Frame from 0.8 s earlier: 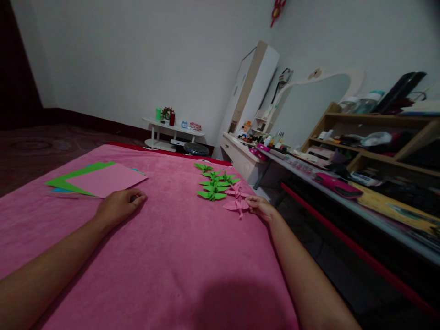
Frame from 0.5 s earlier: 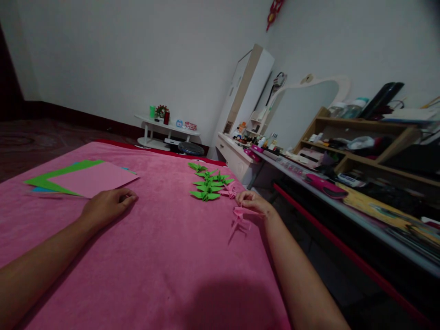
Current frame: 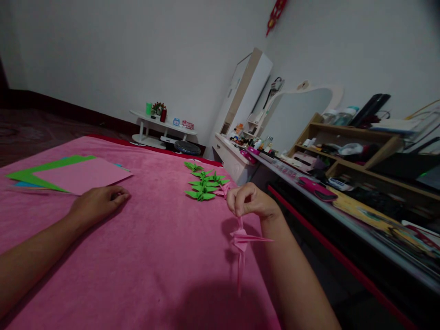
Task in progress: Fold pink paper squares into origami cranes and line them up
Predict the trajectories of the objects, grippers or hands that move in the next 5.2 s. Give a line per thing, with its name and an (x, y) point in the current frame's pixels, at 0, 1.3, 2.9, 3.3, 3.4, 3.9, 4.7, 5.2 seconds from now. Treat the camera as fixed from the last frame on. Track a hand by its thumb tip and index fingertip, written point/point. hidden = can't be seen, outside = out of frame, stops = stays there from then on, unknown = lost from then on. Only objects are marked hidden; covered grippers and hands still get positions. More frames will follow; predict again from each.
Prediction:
pink origami crane: (241, 240) (227, 205) stops
pink paper square: (84, 175) (84, 175) (84, 175) (91, 174) (93, 174) (100, 172) (98, 171) (96, 175)
right hand: (242, 216)/(241, 216) (237, 204)/(237, 201) (151, 197)/(148, 197) stops

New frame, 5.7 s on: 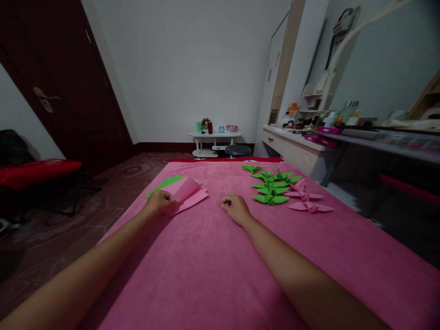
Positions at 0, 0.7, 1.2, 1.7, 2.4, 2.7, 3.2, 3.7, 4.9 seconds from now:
pink paper square: (181, 192) (218, 200) (215, 207) (222, 226) (224, 217) (222, 214) (217, 207) stops
left hand: (181, 200)/(171, 206) (209, 212)/(209, 205) (188, 201)/(184, 204) (202, 267)/(215, 236) (209, 215)/(202, 215) (209, 209)/(205, 211) (204, 205)/(203, 207) (202, 202)/(198, 212) (200, 201)/(199, 204)
right hand: (223, 205)/(220, 206) (235, 206)/(222, 202) (237, 210)/(229, 212) (246, 232)/(234, 236) (241, 217)/(244, 211) (229, 209)/(235, 206) (230, 199)/(235, 206) (230, 200)/(240, 206) (234, 196)/(238, 197)

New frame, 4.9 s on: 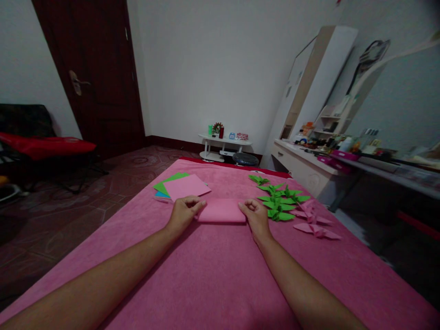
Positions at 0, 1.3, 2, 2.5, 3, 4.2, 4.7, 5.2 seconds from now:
pink paper square: (222, 212) (223, 211) (223, 213) (223, 212) (223, 213) (221, 221) (225, 222) (225, 222)
left hand: (206, 203)/(204, 207) (205, 204)/(205, 204) (205, 205)/(201, 201) (205, 205)/(200, 197) (205, 205)/(200, 198) (203, 215)/(206, 213) (211, 218)/(214, 221) (217, 223)/(214, 219)
right hand: (240, 204)/(243, 206) (242, 204)/(244, 205) (241, 204)/(243, 205) (242, 204)/(243, 206) (241, 204)/(244, 208) (237, 217)/(239, 219) stops

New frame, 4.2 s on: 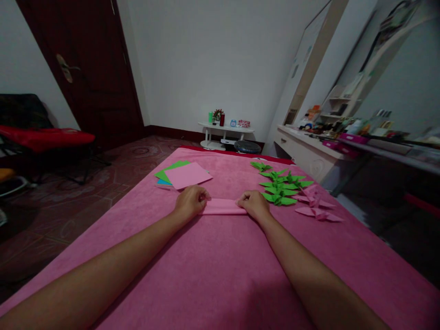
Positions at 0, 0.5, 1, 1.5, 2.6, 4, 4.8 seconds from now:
pink paper square: (223, 206) (227, 207) (227, 207) (229, 207) (227, 207) (227, 208) (211, 179)
left hand: (205, 200)/(208, 198) (214, 204)/(216, 206) (219, 208)/(216, 204) (229, 208)/(217, 205) (218, 200)/(222, 184) (215, 204)/(217, 204) (218, 186)/(216, 190)
right hand: (238, 202)/(241, 204) (238, 203)/(241, 204) (237, 203)/(240, 204) (239, 203)/(241, 204) (191, 206)/(204, 181) unknown

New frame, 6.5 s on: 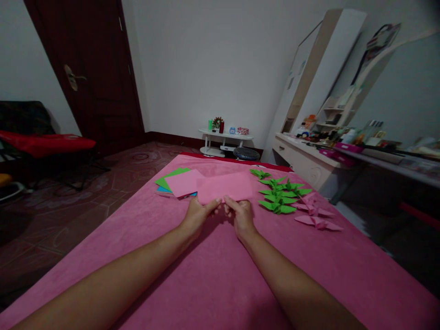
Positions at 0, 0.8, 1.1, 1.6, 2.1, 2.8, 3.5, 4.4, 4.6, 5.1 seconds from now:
pink paper square: (224, 188) (221, 179) (212, 182) (215, 183) (238, 175) (223, 188) (210, 184) (218, 195) (216, 190) (198, 189)
left hand: (221, 199)/(219, 204) (213, 192)/(211, 196) (222, 198)/(222, 203) (211, 196)/(210, 200) (195, 185)/(196, 188) (220, 198)/(218, 198) (208, 193)/(205, 200) (202, 184)/(200, 185) (205, 186)/(202, 189) (204, 194)/(205, 193)
right hand: (226, 197)/(226, 212) (233, 191)/(232, 197) (224, 195)/(224, 203) (227, 195)/(229, 204) (246, 186)/(245, 191) (221, 202)/(223, 210) (245, 194)/(246, 196) (232, 195)/(234, 199) (229, 190)/(231, 197) (231, 188)/(230, 182)

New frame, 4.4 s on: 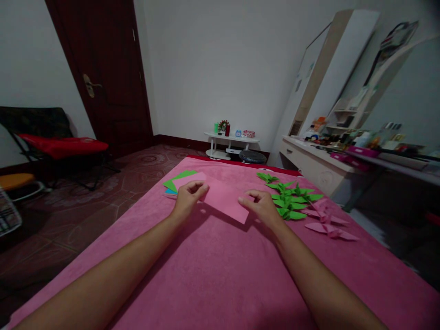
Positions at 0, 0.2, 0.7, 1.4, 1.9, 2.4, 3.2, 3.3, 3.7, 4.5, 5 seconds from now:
pink paper square: (225, 199) (223, 194) (205, 192) (221, 205) (227, 206) (226, 211) (228, 206) (230, 205) (230, 203) (232, 214) (229, 220)
left hand: (209, 188)/(207, 188) (213, 190)/(210, 193) (211, 197)/(212, 197) (217, 199)/(214, 199) (221, 210)/(218, 208) (217, 205)/(215, 198) (218, 202)/(218, 201) (218, 201)/(220, 197) (225, 209)/(225, 209) (226, 213)/(224, 210) (224, 209)/(223, 211)
right hand: (239, 199)/(242, 203) (237, 194)/(239, 202) (239, 193)/(238, 186) (235, 214)/(225, 216) (232, 207)/(232, 204) (230, 211)/(231, 212) (232, 206)/(231, 206) (234, 204)/(235, 207) (236, 202)/(242, 210) (235, 203)/(235, 205) (231, 208)/(232, 212)

